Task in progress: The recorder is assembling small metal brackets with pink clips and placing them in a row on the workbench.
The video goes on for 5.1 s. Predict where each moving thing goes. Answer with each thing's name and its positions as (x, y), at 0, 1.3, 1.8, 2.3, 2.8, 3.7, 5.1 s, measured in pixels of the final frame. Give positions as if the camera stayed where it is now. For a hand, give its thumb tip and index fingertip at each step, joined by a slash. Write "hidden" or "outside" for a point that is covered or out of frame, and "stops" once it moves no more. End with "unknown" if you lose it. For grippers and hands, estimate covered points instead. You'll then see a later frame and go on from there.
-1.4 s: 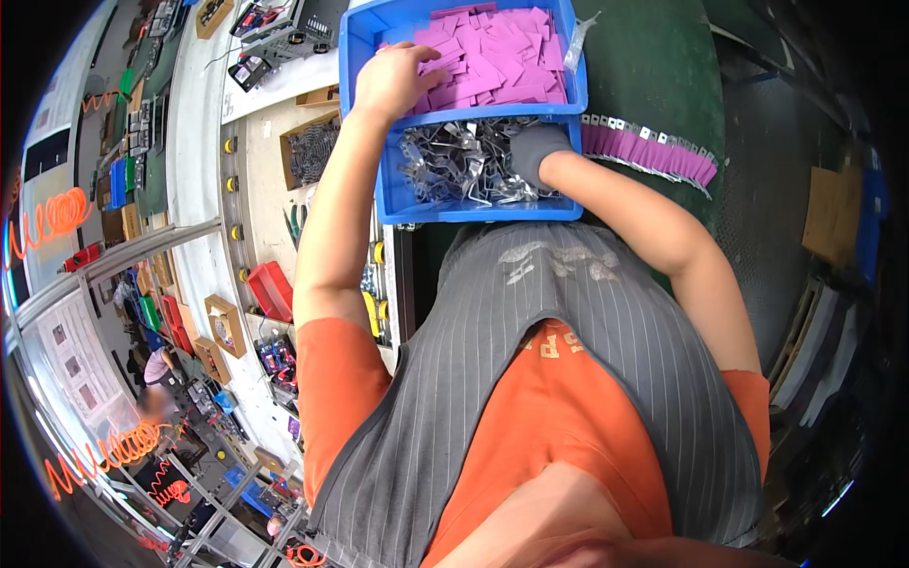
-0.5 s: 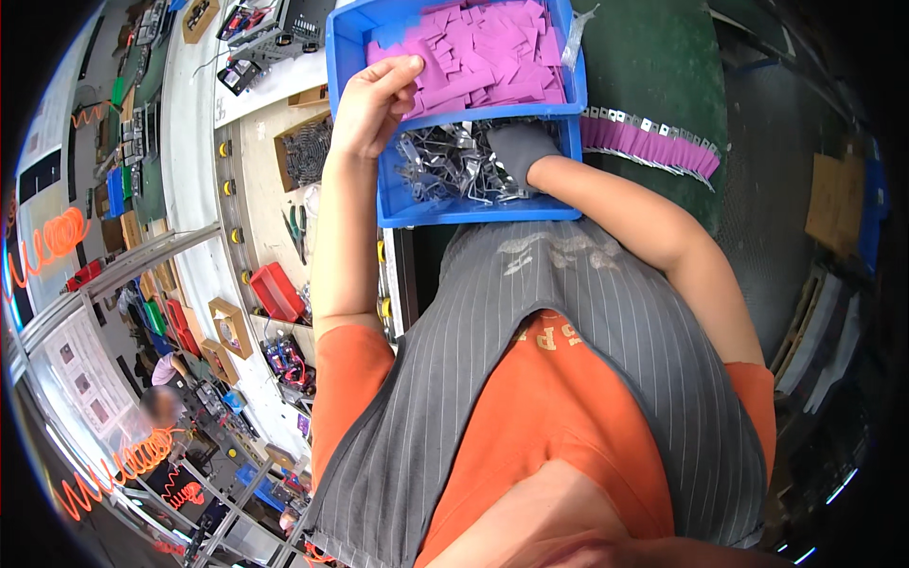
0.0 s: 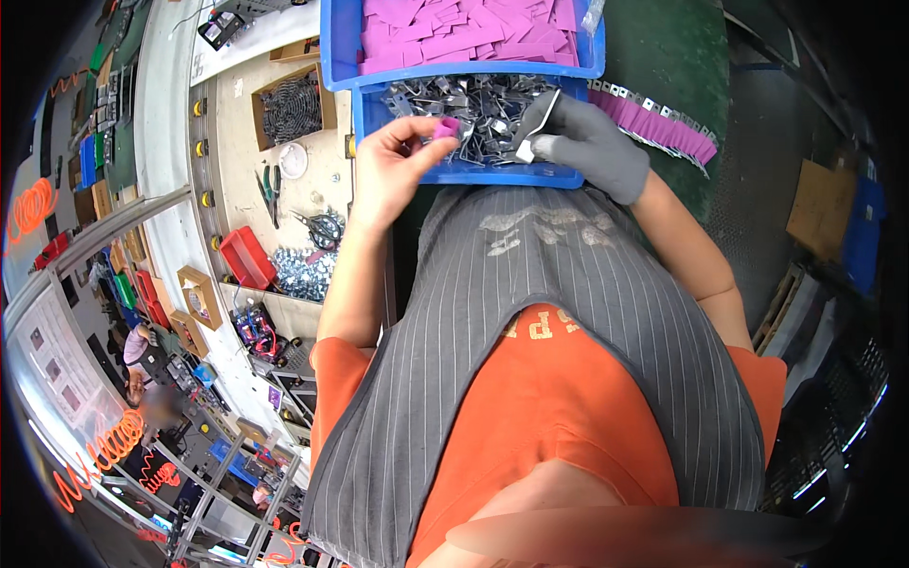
pink sleeve clip: (446, 131) (560, 169) hidden hidden hidden hidden hidden
bent metal bracket: (537, 128) (577, 168) (694, 168) hidden hidden hidden hidden
left hand: (453, 146)/(448, 130) (553, 189)/(572, 173) (533, 149)/(543, 133) (471, 109)/(471, 100) (410, 38)/(408, 27) (402, 21)/(395, 18) (547, 174)/(555, 155)
right hand: (542, 143)/(529, 136) (597, 174)/(592, 156) (706, 185)/(707, 176) (558, 155)/(549, 140) (540, 131)/(533, 127) (526, 136)/(519, 106) (616, 167)/(605, 133)

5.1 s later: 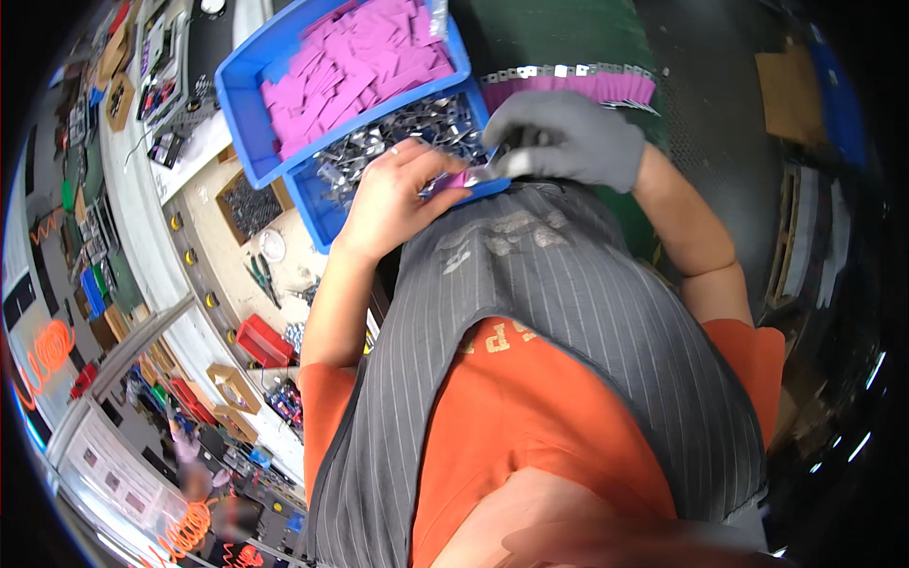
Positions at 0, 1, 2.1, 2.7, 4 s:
pink sleeve clip: (452, 182) (484, 149) (642, 92) hidden hidden
bent metal bracket: (483, 173) (517, 174) (641, 107) hidden hidden
left hand: (464, 192)/(463, 171) (478, 144)/(499, 135) (436, 161)/(440, 152) (364, 173)/(364, 164) (298, 93)/(290, 92)
right hand: (518, 158)/(497, 130) (537, 178)/(531, 161) (659, 117)/(653, 104) (470, 160)/(463, 153) (482, 145)/(462, 143)

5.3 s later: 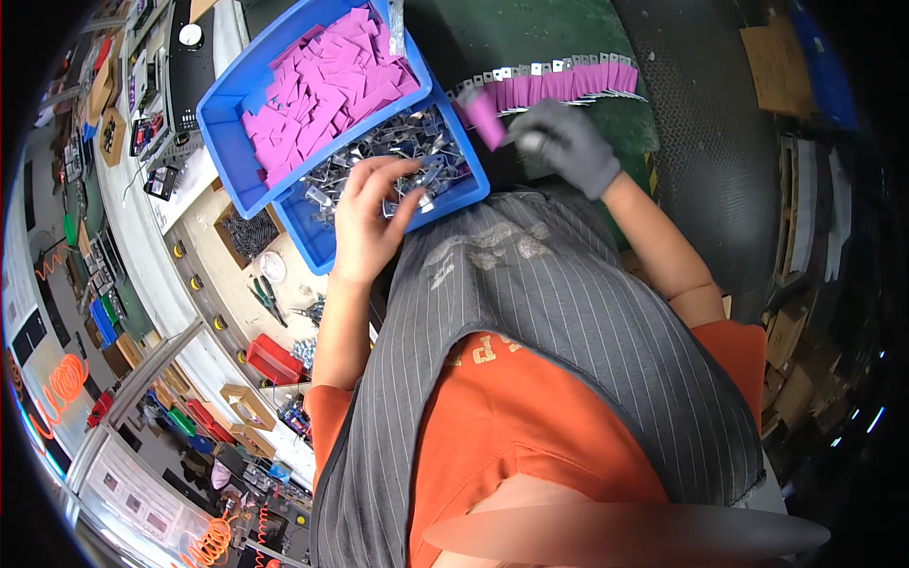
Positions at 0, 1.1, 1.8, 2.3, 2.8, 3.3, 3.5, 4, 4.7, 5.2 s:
pink sleeve clip: hidden hidden (303, 139) (379, 173) (391, 177) (447, 158) (504, 87) hidden hidden hidden
bent metal bracket: hidden hidden (453, 174) (428, 148) (435, 171) (464, 178) (511, 105) hidden hidden hidden
left hand: (421, 191)/(420, 169) (300, 147)/(296, 141) (314, 143)/(311, 127) (399, 192)/(378, 155) (405, 193)/(391, 160) (437, 195)/(437, 165) (413, 189)/(408, 158) (380, 197)/(373, 179) (277, 118)/(272, 115) (306, 81)/(298, 79)
right hand: (526, 143)/(520, 131) (424, 168)/(420, 163) (468, 173)/(461, 177) (482, 118)/(450, 137) (473, 146)/(449, 154) (502, 181)/(493, 164) (534, 109)/(538, 99) (495, 128)/(494, 107) (456, 159)/(440, 153) (438, 182)/(415, 172)

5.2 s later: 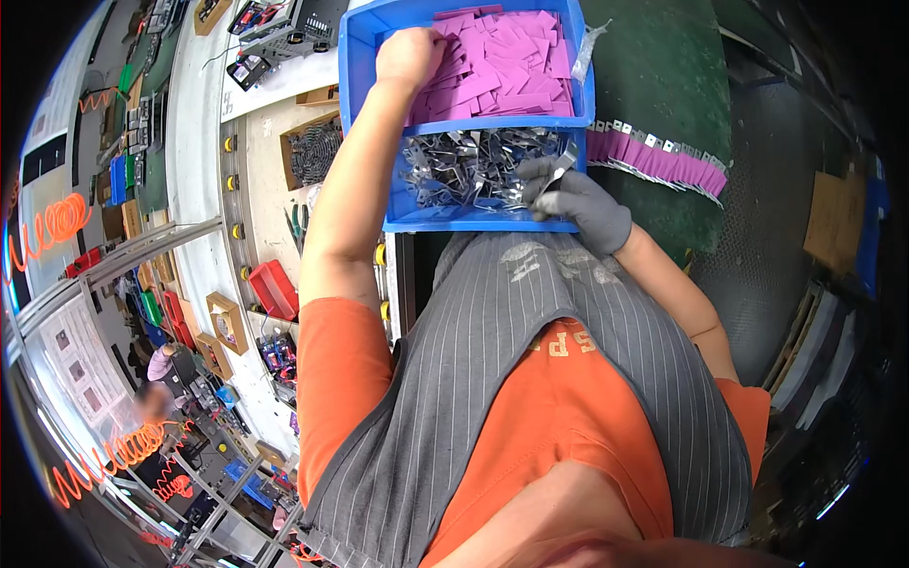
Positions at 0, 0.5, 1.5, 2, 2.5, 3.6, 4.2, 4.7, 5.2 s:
pink sleeve clip: hidden (501, 146) (550, 193) (629, 142) (631, 148) hidden hidden hidden hidden
bent metal bracket: (558, 170) (629, 145) (582, 205) (628, 163) (632, 164) hidden hidden hidden hidden
pink sleeve clip: hidden hidden hidden hidden hidden hidden hidden (515, 140) (549, 195)
bent metal bracket: hidden hidden hidden hidden hidden hidden (522, 236) (578, 159) (579, 205)
left hand: (451, 45)/(442, 39) (510, 160)/(498, 154) (551, 200)/(557, 181) (540, 183)/(550, 153) (528, 196)/(534, 177) (430, 93)/(428, 86) (433, 56)/(426, 55) (515, 149)/(506, 141) (546, 203)/(549, 179)
right hand: (548, 198)/(524, 179) (605, 175)/(574, 147) (618, 203)/(596, 176) (650, 179)/(651, 165) (648, 170)/(647, 162) (526, 177)/(524, 168) (550, 251)/(522, 232) (623, 193)/(614, 174) (603, 234)/(589, 216)

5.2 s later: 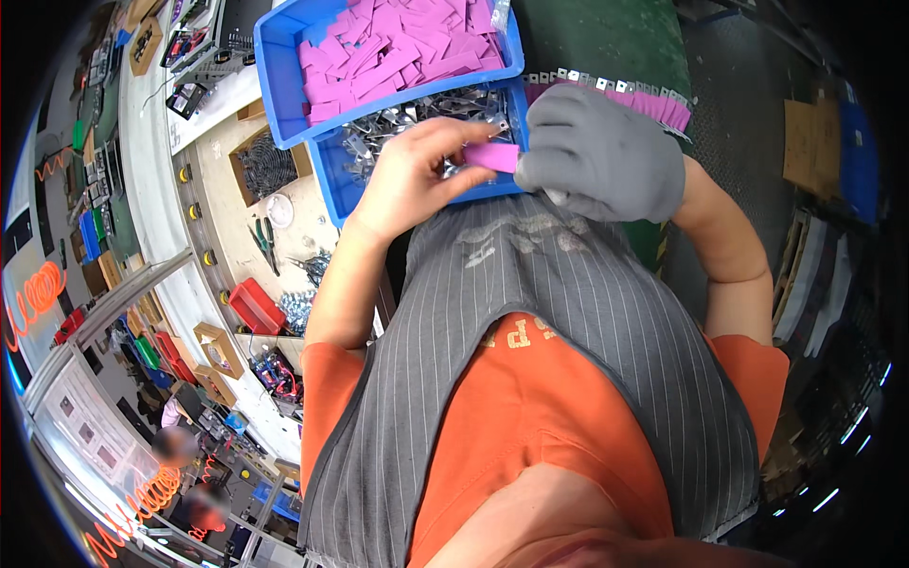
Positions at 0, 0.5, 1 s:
pink sleeve clip: (491, 156) (505, 170) (589, 97)
bent metal bracket: (521, 160) (527, 171) (590, 114)
left hand: (489, 166)/(488, 140) (497, 183)/(510, 160) (482, 157)/(489, 136)
right hand: (555, 187)/(534, 169) (549, 175)/(539, 158) (607, 121)/(608, 113)

